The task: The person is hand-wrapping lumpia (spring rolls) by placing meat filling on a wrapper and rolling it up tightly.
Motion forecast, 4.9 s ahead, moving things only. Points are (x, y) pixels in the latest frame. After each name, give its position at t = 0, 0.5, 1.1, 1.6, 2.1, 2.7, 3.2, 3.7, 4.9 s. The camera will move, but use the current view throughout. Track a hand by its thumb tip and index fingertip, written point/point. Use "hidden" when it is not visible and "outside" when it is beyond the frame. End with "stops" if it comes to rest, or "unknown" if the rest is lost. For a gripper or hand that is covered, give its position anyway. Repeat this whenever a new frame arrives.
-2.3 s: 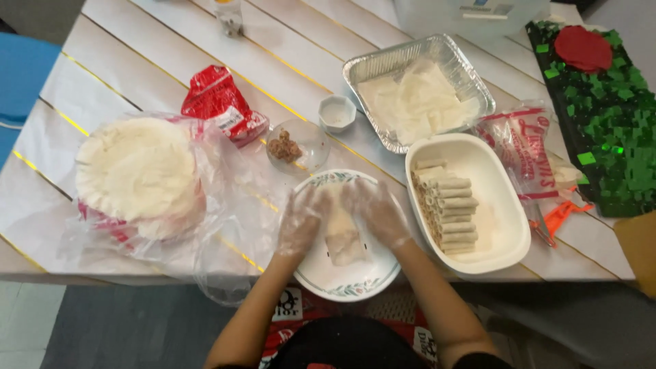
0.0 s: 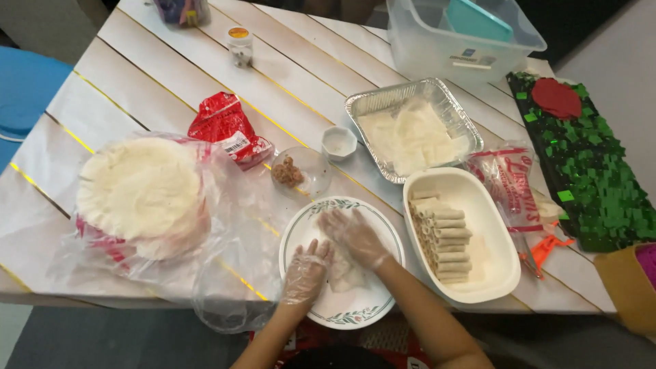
meat-filled lumpia wrapper: (343, 266) (344, 259) (345, 264) (343, 256) (342, 255) (341, 256) (342, 253) (343, 253) (342, 247)
left hand: (310, 266)/(333, 246) (322, 267)/(333, 250) (319, 266)/(331, 249) (323, 251)/(334, 229) (307, 264)/(325, 254) (311, 268)/(331, 260) (321, 274)/(334, 263) (328, 277)/(327, 274) (344, 267)/(339, 255)
right hand: (348, 226)/(325, 216) (345, 151)/(350, 147) (343, 232)/(323, 216) (375, 215)/(352, 210) (377, 254)/(354, 243) (364, 257)/(344, 255) (366, 264)/(347, 258) (372, 274)/(356, 266) (353, 256)/(355, 255)

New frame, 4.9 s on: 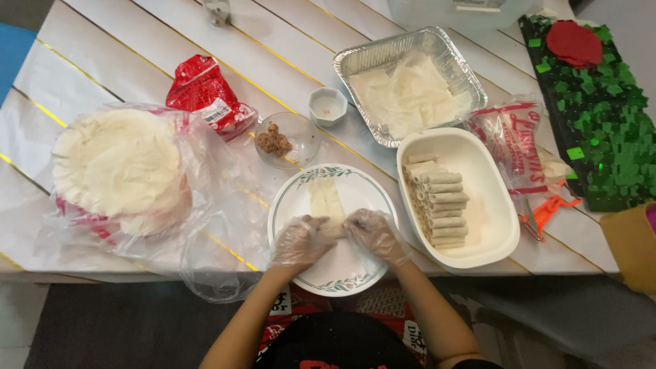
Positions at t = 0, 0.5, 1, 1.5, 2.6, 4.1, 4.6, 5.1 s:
left hand: (333, 237)/(328, 225) (332, 224)/(321, 226) (332, 237)/(329, 234) (333, 234)/(329, 230) (334, 221)/(324, 217) (337, 212)/(330, 206) (325, 238)/(327, 236) (317, 241)/(323, 232)
right hand: (342, 225)/(344, 224) (342, 225)/(343, 223) (337, 223)/(342, 219) (350, 214)/(352, 208) (343, 223)/(347, 217) (336, 224)/(343, 224) (339, 222)/(349, 225) (349, 214)/(351, 212)

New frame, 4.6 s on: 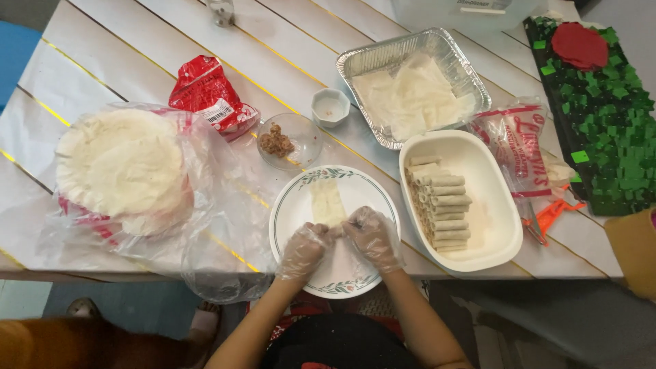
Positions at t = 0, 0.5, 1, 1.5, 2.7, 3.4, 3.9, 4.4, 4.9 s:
left hand: (326, 240)/(328, 238) (318, 242)/(325, 234) (324, 231)/(315, 226) (323, 224)/(314, 221) (323, 228)/(317, 232) (324, 227)/(317, 227) (320, 225)/(315, 227) (298, 217)/(305, 214) (323, 220)/(316, 221)
right hand: (340, 224)/(351, 228) (350, 217)/(353, 214) (337, 241)/(331, 235) (331, 244)/(334, 238) (337, 233)/(338, 232) (335, 228)/(341, 227) (329, 230)/(336, 228) (330, 221)/(328, 223) (328, 216)/(331, 223)

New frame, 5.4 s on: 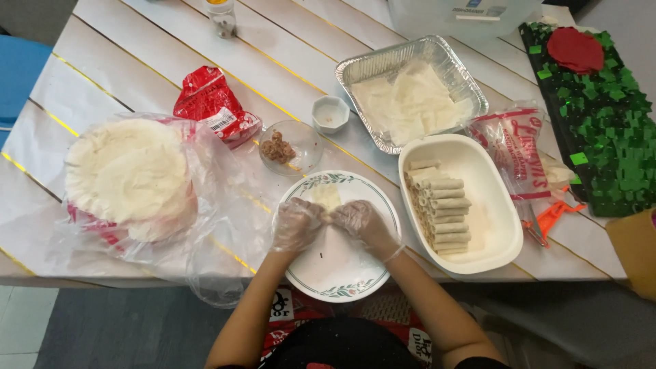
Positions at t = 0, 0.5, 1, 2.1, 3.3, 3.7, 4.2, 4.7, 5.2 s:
left hand: (323, 217)/(315, 211) (325, 223)/(319, 218) (331, 221)/(323, 220) (323, 215)/(317, 217) (318, 210)/(314, 212) (315, 209)/(313, 208) (317, 204)/(309, 200) (321, 232)/(318, 226) (316, 213)/(313, 220)
right hand: (337, 223)/(339, 222) (344, 218)/(347, 212) (342, 217)/(344, 213) (338, 217)/(340, 214) (330, 210)/(339, 215) (327, 203)/(336, 209) (325, 204)/(332, 207) (336, 220)/(342, 226) (332, 221)/(336, 222)

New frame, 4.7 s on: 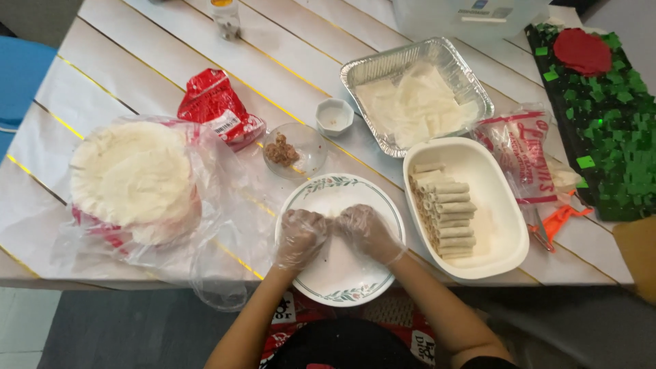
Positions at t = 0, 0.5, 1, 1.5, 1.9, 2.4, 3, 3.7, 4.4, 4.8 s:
meat-filled lumpia wrapper: (331, 216) (331, 216) (332, 219) (332, 213) (329, 210) (333, 217) (343, 227) (344, 227) stops
left hand: (324, 235)/(322, 229) (320, 216)/(316, 223) (324, 224)/(320, 222) (324, 218)/(321, 220) (325, 216)/(322, 210) (330, 217)/(329, 209) (337, 229)/(331, 218) (344, 236)/(333, 222) (343, 241)/(340, 230) (347, 240)/(344, 234)
right hand: (340, 224)/(346, 229) (336, 225)/(340, 226) (350, 204)/(349, 201) (335, 209)/(340, 218) (334, 212)/(335, 210) (344, 213)/(339, 211) (347, 232)/(346, 220) (352, 235)/(358, 222) (348, 235)/(349, 233) (349, 242)/(353, 237)

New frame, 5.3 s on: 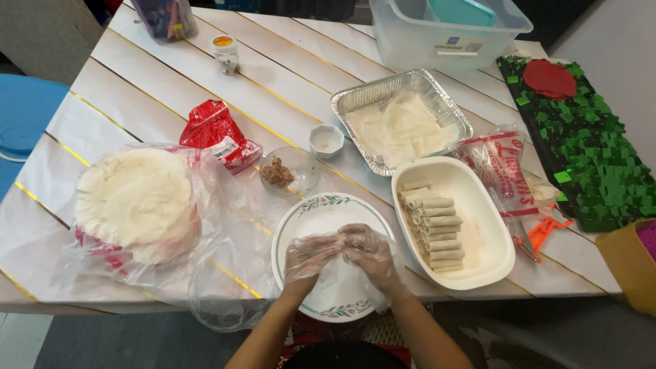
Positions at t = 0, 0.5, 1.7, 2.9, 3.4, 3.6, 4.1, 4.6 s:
meat-filled lumpia wrapper: (339, 241) (341, 242) (342, 246) (355, 250) (388, 259) (398, 259) (416, 259) (397, 261)
left hand: (345, 246)/(341, 246) (340, 246)/(339, 246) (349, 250)/(343, 240) (314, 251)/(336, 245) (362, 256)/(378, 250) (356, 250)/(363, 249) (393, 260)/(402, 254) (392, 263)/(392, 258)
right hand: (341, 252)/(341, 245) (345, 250)/(346, 243) (343, 256)/(349, 243) (368, 256)/(365, 247) (403, 263)/(399, 254) (414, 275)/(412, 251) (427, 267)/(428, 253) (408, 271)/(408, 253)

